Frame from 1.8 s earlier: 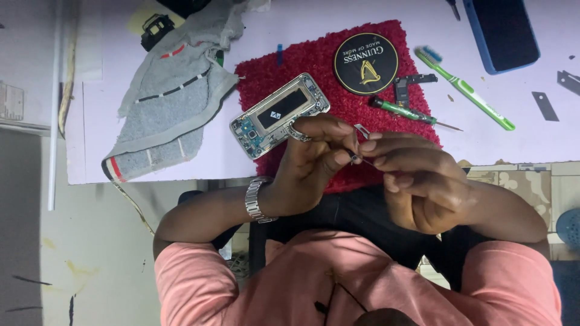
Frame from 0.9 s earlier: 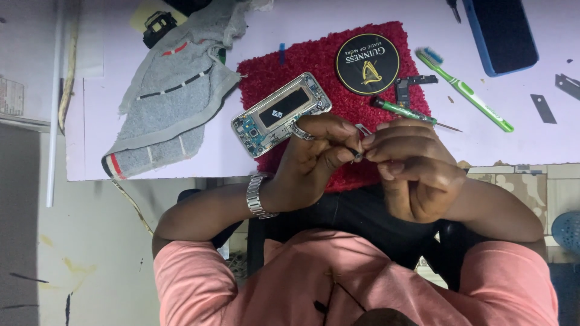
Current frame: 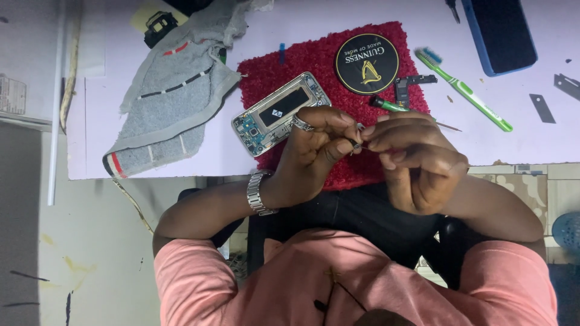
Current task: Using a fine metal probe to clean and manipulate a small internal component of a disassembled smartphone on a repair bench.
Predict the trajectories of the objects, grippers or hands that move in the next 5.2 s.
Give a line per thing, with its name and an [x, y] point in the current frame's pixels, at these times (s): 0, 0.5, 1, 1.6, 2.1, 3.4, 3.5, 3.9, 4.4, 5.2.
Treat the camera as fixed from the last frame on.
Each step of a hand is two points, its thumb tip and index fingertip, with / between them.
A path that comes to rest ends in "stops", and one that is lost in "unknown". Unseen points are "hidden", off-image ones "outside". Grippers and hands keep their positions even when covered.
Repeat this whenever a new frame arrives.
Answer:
small black phone component: [356, 145] [355, 147] [368, 234] [349, 126] [350, 129] [348, 128] [348, 129] [352, 139] stops
thin metal needle probe: [381, 153] [385, 147] [464, 251] [375, 142] hidden [366, 148] [366, 148] [370, 152] stops
left hand: [348, 145]/[344, 125] [347, 144]/[344, 125] [354, 227]/[366, 217] [343, 125]/[337, 101] [342, 127]/[337, 105] [342, 127]/[337, 106] [344, 128]/[338, 107] [347, 136]/[343, 118] [345, 136]/[342, 119] [346, 133]/[345, 123]
right hand: [389, 156]/[394, 164] [408, 143]/[432, 139] [487, 268]/[490, 257] [381, 146]/[393, 156] [361, 140]/[370, 154] [369, 163]/[378, 175] [369, 160]/[377, 173] [368, 154]/[376, 164] [377, 157]/[378, 162] [380, 160]/[381, 162]

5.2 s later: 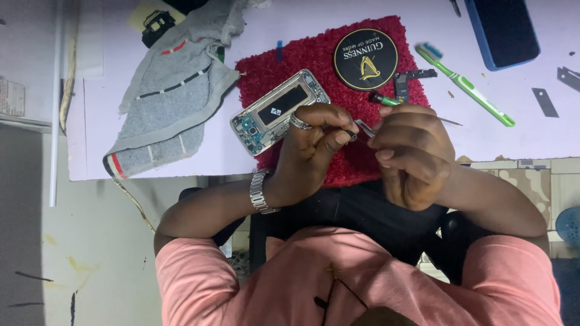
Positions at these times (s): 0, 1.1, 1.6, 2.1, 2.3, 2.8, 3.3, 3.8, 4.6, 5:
small black phone component: [352, 136] [352, 138] [370, 273] [370, 172] [342, 100] [352, 131] [352, 132] [351, 135] [353, 138] [354, 139]
thin metal needle probe: [372, 148] [370, 148] [443, 244] [419, 203] [409, 187] [385, 146] [380, 144] [381, 146] [381, 151] [382, 151]
left hand: [345, 131]/[344, 120] [346, 133]/[347, 124] [362, 258]/[378, 245] [359, 175]/[366, 143] [337, 103]/[335, 82] [349, 127]/[344, 111] [348, 129]/[343, 116] [347, 130]/[343, 118] [348, 132]/[346, 123] [348, 134]/[348, 125]
right hand: [379, 157]/[380, 159] [382, 154]/[382, 156] [504, 259]/[488, 242] [425, 158]/[446, 143] [525, 90]/[524, 89] [378, 142]/[408, 158] [368, 138]/[394, 153] [373, 140]/[398, 152] [372, 144]/[393, 156] [373, 146]/[395, 159]

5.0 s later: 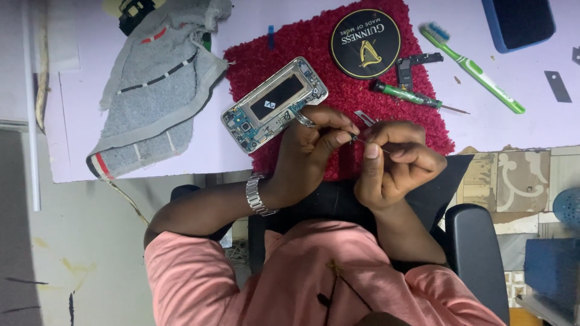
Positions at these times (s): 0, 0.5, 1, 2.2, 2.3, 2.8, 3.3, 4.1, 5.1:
small black phone component: [353, 137] [350, 137] [347, 154] [358, 150] [360, 150] [359, 147] [359, 144] [358, 143] [371, 156]
thin metal needle probe: [384, 150] [383, 142] hidden [390, 176] [393, 173] [398, 168] [407, 187] [402, 193] [401, 198]
left hand: [347, 131]/[346, 121] [348, 141]/[335, 108] [358, 161]/[342, 129] [353, 151]/[353, 104] [355, 155]/[357, 105] [353, 143]/[348, 118] [355, 147]/[351, 102] [350, 144]/[352, 117] [362, 157]/[372, 147]
right hand: [374, 145]/[397, 159] [371, 142]/[402, 148] [357, 143]/[366, 141] [372, 167]/[376, 157] [381, 161]/[383, 156] [389, 162]/[385, 158] [395, 176]/[392, 172] [386, 177]/[387, 172] [392, 189]/[394, 183]

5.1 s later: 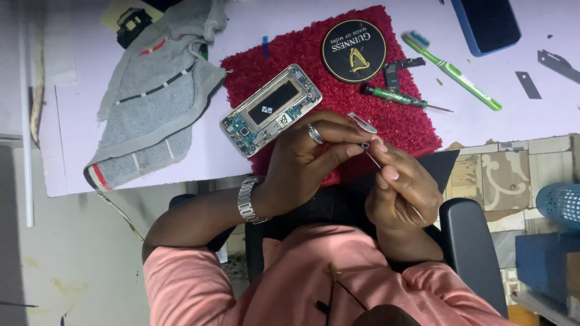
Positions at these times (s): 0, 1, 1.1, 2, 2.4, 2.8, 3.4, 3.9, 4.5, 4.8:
small black phone component: [365, 146] [348, 121] [349, 122] [359, 131] [355, 143] [352, 133] [352, 131] [353, 133] [353, 135] [377, 283]
thin metal needle probe: [395, 185] [375, 150] [375, 153] [381, 167] [385, 152] [401, 154] [389, 166] [386, 167] [394, 170] [428, 206]
left hand: [356, 147]/[366, 137] [345, 122]/[346, 115] [345, 122]/[347, 115] [352, 138]/[355, 124] [355, 151]/[345, 115] [349, 138]/[341, 103] [349, 134]/[346, 108] [349, 136]/[348, 114] [351, 141]/[351, 115] [366, 275]/[388, 244]
right hand: [386, 177]/[388, 170] [363, 144]/[367, 140] [361, 145]/[365, 141] [363, 145]/[366, 145] [373, 150]/[368, 143] [388, 151]/[388, 145] [369, 155]/[372, 150] [371, 155]/[373, 151] [379, 158]/[381, 153] [428, 212]/[431, 202]

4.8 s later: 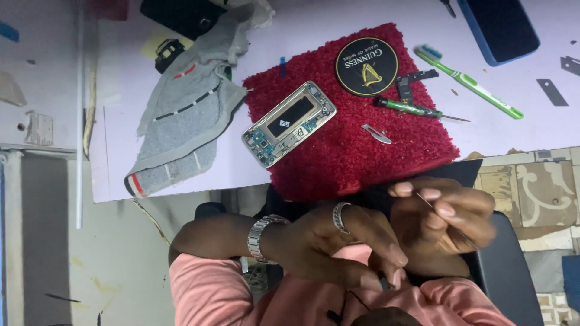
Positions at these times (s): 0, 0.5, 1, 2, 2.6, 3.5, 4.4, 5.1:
small black phone component: [384, 283] [366, 145] [370, 152] [348, 142] [341, 116] [334, 83] [332, 84] [331, 90]
thin metal needle probe: [437, 210] [411, 182] [410, 178] [398, 172] [390, 138] [379, 93] [370, 80] [369, 88]
left hand: [373, 275]/[394, 244] [361, 152]/[358, 122] [365, 156]/[360, 124] [339, 146]/[340, 141] [329, 50]/[344, 39] [332, 90]/[338, 68] [328, 89]/[335, 71] [326, 94]/[332, 82]
right hand: [436, 216]/[440, 206] [397, 171]/[398, 167] [393, 166]/[389, 161] [349, 151]/[364, 137] [360, 59]/[357, 51] [340, 79]/[346, 76] [343, 86]/[343, 80] [370, 97]/[380, 85]

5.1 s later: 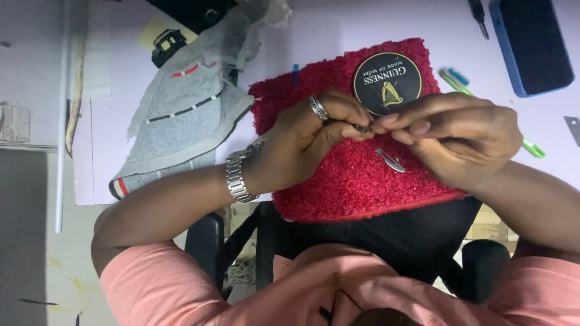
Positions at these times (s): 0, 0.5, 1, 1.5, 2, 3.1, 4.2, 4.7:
small black phone component: [360, 128] [361, 129] [363, 130] [363, 128] [364, 129] [360, 108] [365, 148] [363, 142]
thin metal needle probe: [403, 129] [396, 134] [398, 135] [396, 133] [398, 134] [429, 135] [413, 144] [398, 151]
left hand: [353, 130]/[363, 120] [355, 133]/[364, 122] [356, 132]/[366, 122] [357, 132]/[365, 124] [357, 132]/[365, 123] [348, 118]/[363, 98] [355, 143]/[365, 136] [359, 145]/[364, 131]
right hand: [402, 139]/[417, 130] [388, 143]/[409, 132] [389, 142]/[408, 133] [388, 143]/[405, 135] [386, 140]/[407, 138] [401, 123]/[412, 124] [377, 144]/[382, 139] [386, 148]/[395, 136]

